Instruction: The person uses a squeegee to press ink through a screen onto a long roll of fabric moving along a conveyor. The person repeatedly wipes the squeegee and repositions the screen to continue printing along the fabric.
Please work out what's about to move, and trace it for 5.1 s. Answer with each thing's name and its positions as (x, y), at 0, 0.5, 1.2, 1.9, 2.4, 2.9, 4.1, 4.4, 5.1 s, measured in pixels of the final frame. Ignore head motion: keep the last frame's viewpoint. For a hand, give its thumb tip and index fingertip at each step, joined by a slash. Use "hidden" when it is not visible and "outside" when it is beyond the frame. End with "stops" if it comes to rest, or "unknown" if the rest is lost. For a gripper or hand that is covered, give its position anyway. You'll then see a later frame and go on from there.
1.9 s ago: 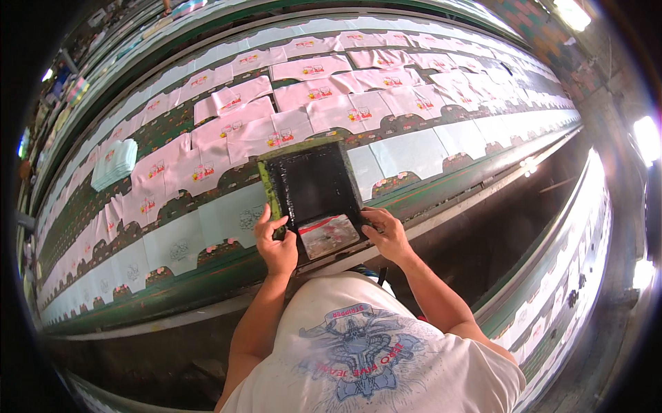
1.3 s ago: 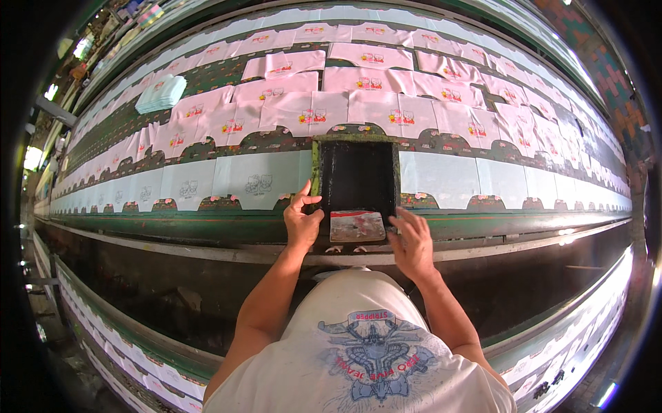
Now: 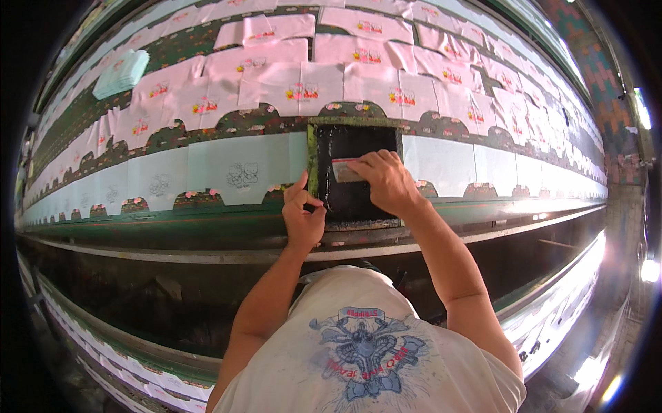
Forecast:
green-framed black printing screen: (356, 173) (354, 174) (429, 166) (443, 169) (430, 165) (438, 165) (452, 168) (447, 164) (446, 167)
red-edged squeegee: (354, 169) (347, 214) (393, 199) (393, 199) (387, 196) (389, 188) (412, 190) (415, 175) (428, 193)
left hand: (318, 206)/(316, 207) (316, 200)/(316, 188) (390, 193)/(394, 188) (397, 190)/(399, 187) (397, 190)/(396, 193) (407, 191)/(406, 177) (421, 182)/(417, 177) (414, 180)/(411, 172) (413, 180)/(413, 166)
right hand: (371, 176)/(352, 162) (354, 240)/(346, 216) (453, 221)/(455, 203) (474, 212)/(477, 198) (458, 227)/(460, 214) (454, 211)/(448, 199) (450, 225)/(449, 205) (445, 221)/(446, 202) (479, 201)/(480, 191)

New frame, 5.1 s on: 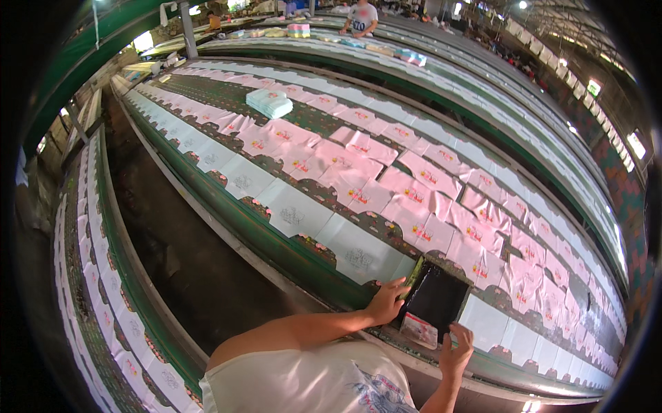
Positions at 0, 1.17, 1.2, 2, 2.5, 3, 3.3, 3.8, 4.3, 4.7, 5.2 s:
green-framed black printing screen: (434, 301) (481, 333) (481, 334) (486, 330) (482, 336) (482, 335) (490, 333) (489, 329) stops
red-edged squeegee: (420, 331) (420, 331) (420, 331) (441, 346) (458, 316) (443, 352) (458, 350) (466, 348) (469, 349) (477, 354) (476, 357)
left hand: (402, 300)/(409, 289) (449, 338)/(455, 334) (450, 339)/(455, 335) (457, 335)/(464, 322) (454, 334)/(463, 326) (456, 333)/(463, 323) (465, 334)/(464, 328) (460, 333)/(461, 326) stops
right hand: (448, 338)/(452, 328) (481, 374)/(489, 362) (482, 375)/(489, 363) (488, 356)/(484, 348) (496, 329)/(492, 317) (475, 366)/(478, 354) (470, 370)/(475, 358) (471, 369)/(476, 356) (471, 368)/(476, 355) (481, 358)/(487, 351) (463, 372)/(467, 371)

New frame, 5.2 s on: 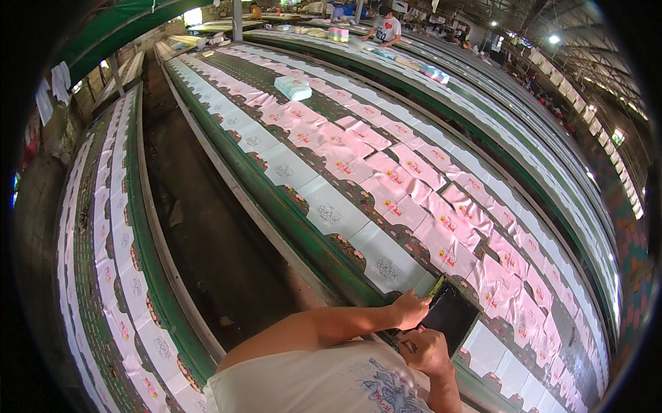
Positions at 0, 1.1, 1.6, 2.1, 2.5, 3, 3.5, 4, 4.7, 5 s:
green-framed black printing screen: (447, 316) (439, 313) (436, 312) (438, 313) (438, 319) (442, 319) (444, 320) (443, 320) (465, 335) (478, 355)
left hand: (415, 316)/(417, 311) (409, 304)/(411, 297) (404, 301)/(407, 296) (408, 303)/(407, 302) (410, 306)/(408, 307) (412, 310)/(411, 309) (416, 314)/(421, 307) (409, 318)/(424, 305) (430, 333)/(439, 329) (449, 355)/(457, 353)
right hand: (403, 345)/(406, 344) (439, 407)/(439, 403) (442, 408)/(441, 406) (446, 406)/(444, 402) (452, 399)/(455, 396) (451, 381)/(456, 380) (440, 385)/(444, 385) (450, 367)/(461, 353) (456, 374)/(468, 363) (477, 389)/(486, 379)

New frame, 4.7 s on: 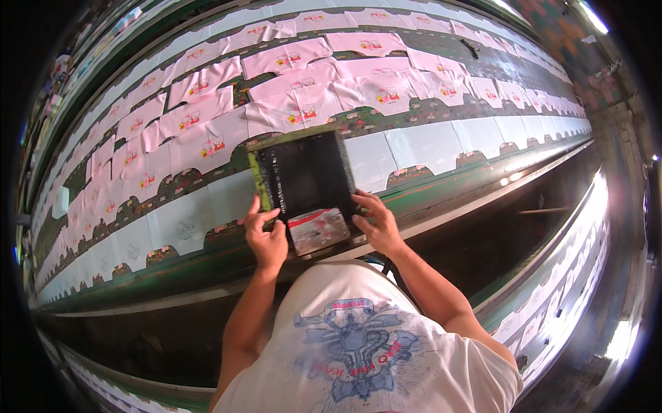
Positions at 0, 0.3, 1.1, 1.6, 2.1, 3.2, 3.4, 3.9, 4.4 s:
green-framed black printing screen: (307, 184) (354, 178) (356, 172) (355, 175) (358, 178) (363, 173) stops
red-edged squeegee: (319, 230) (319, 230) (364, 208) (364, 202) (346, 157) (378, 206) stops
left hand: (277, 221)/(276, 211) (326, 208)/(328, 202) (328, 205)/(327, 206) (328, 208)/(326, 209) (326, 209)/(326, 210) (320, 208)/(314, 200) (283, 234)/(283, 237) (273, 239)/(267, 252) (271, 239)/(266, 255)
right hand: (354, 219)/(353, 195) (401, 204)/(399, 185) (384, 216)/(370, 202) (384, 198)/(372, 194) (367, 159)/(349, 152) (438, 169)/(439, 156) (445, 168)/(449, 157) (453, 171)/(451, 166) (455, 173)/(452, 170)

